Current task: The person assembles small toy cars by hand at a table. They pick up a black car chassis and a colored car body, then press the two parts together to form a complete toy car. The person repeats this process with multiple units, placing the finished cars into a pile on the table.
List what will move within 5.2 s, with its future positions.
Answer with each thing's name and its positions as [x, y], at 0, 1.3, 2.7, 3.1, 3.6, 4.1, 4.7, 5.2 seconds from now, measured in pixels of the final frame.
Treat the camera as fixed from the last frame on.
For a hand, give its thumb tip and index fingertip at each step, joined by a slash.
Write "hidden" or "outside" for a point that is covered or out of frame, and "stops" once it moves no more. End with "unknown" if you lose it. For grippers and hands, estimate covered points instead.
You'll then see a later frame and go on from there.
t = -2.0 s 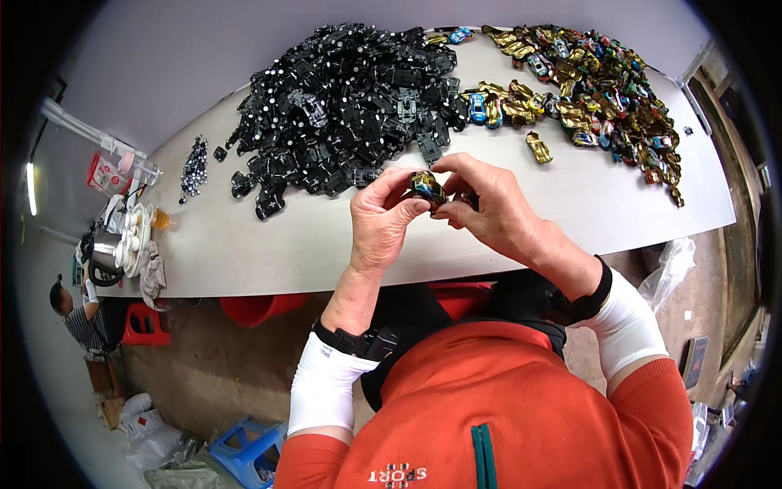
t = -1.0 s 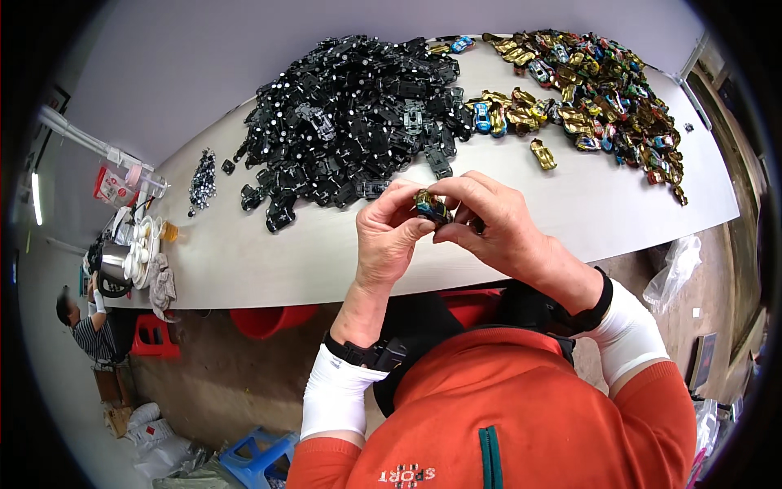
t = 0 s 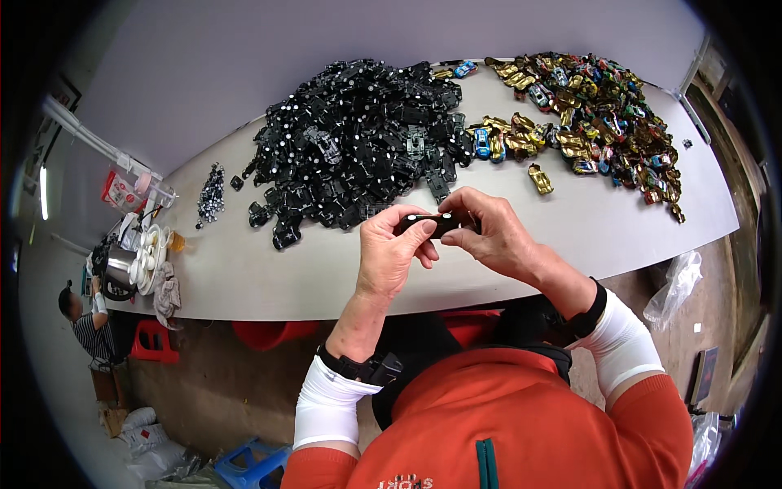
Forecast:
gold and blue toy car with black underside: [433, 224] [425, 220] [408, 206] [433, 235] [431, 234] [434, 242] [418, 235] [413, 231]
left hand: [428, 221]/[430, 214] [429, 214]/[429, 211] [407, 195]/[415, 198] [440, 235]/[446, 234] [438, 233]/[443, 237] [441, 231]/[446, 239] [406, 212]/[394, 206] unknown
right hand: [446, 236]/[445, 215] [456, 224]/[455, 223] [447, 215]/[446, 221] [460, 233]/[455, 235] [449, 228]/[451, 232] [460, 234]/[458, 232] [511, 174]/[516, 175] [418, 254]/[432, 228]

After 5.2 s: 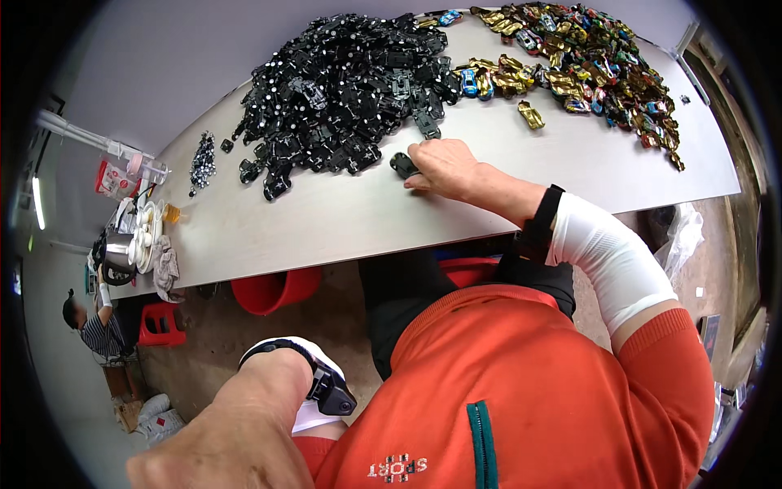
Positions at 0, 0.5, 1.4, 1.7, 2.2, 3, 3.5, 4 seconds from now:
black toy car chassis: [426, 125] [426, 125] [426, 125] [426, 125] [426, 125] [426, 125] [430, 124] [451, 131]
small black-handled screwdriver: hidden hidden hidden hidden [422, 222] hidden hidden [491, 154]
left hand: outside outside [333, 289]/[324, 238] [341, 86]/[350, 89] [384, 60]/[388, 65] [391, 95]/[389, 97] [398, 125]/[400, 126] [432, 132]/[440, 124]
right hand: [411, 190]/[425, 165] [497, 269]/[501, 250] [518, 164]/[516, 161] [427, 241]/[416, 234] [405, 236]/[389, 236] [388, 255]/[373, 225] [431, 141]/[455, 133] [469, 128]/[458, 147]

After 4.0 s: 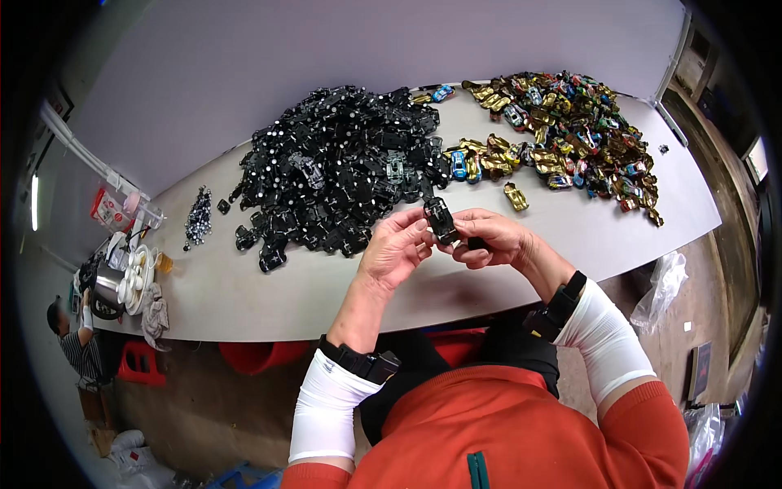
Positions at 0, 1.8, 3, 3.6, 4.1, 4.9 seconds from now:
black toy car chassis: [440, 221] [407, 237] [413, 238] [413, 226] [417, 233] [421, 243]
gold car body with green and yellow markings: [516, 197] [487, 212] [492, 218] [453, 219] [441, 230] [428, 239]
small black-handled screwdriver: [477, 243] hidden hidden hidden [479, 228] hidden
left hand: [421, 221]/[429, 212] [395, 231]/[411, 216] [398, 238]/[414, 215] [403, 228]/[409, 203] [413, 236]/[412, 208] [431, 255]/[427, 223]
right hand: [457, 220]/[446, 237] [496, 211]/[501, 214] [502, 232]/[499, 216] [455, 231]/[452, 214] [441, 243]/[441, 226] [439, 258]/[431, 222]

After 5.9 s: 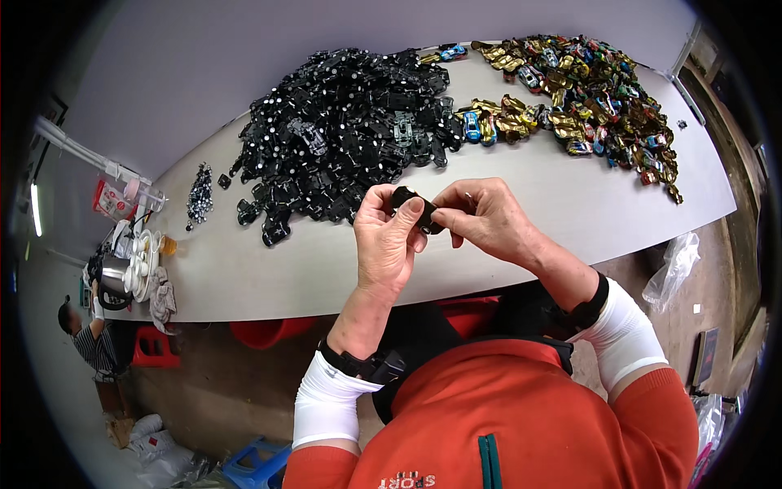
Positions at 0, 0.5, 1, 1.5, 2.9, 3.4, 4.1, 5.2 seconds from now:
black toy car chassis: [417, 210] [393, 203] [395, 204] [398, 197] [412, 226] [415, 221] [443, 311] hidden
small black-handled screwdriver: [469, 199] [451, 223] [439, 227] hidden hidden hidden [514, 193] hidden
left hand: [413, 196]/[405, 197] [381, 190]/[390, 192] [387, 190]/[391, 192] [395, 183]/[394, 184] [420, 227]/[424, 217] [422, 216]/[426, 210] [440, 298]/[447, 305] [435, 156]/[423, 150]
right hand: [438, 214]/[438, 217] [436, 205]/[428, 216] [425, 211]/[424, 216] [431, 204]/[425, 212] [433, 225]/[433, 228] [437, 215]/[435, 223] [501, 166]/[490, 172] [525, 170]/[523, 165]

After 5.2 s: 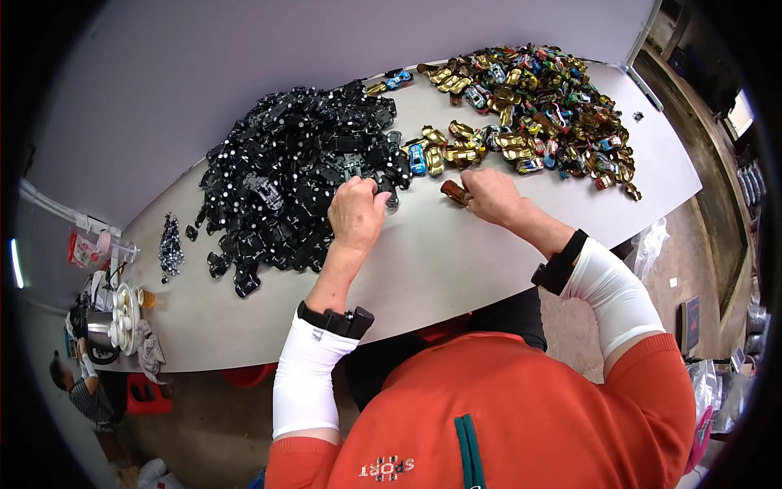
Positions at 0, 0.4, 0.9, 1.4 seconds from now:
black toy car chassis: [387, 193] [391, 202] [386, 219] [397, 274]
left hand: [387, 196]/[375, 192] [389, 217]/[377, 203] [379, 229]/[365, 202] [371, 268]/[411, 268]
right hand: [477, 196]/[474, 191] [459, 202]/[464, 197] [404, 217]/[394, 205] [420, 260]/[397, 260]

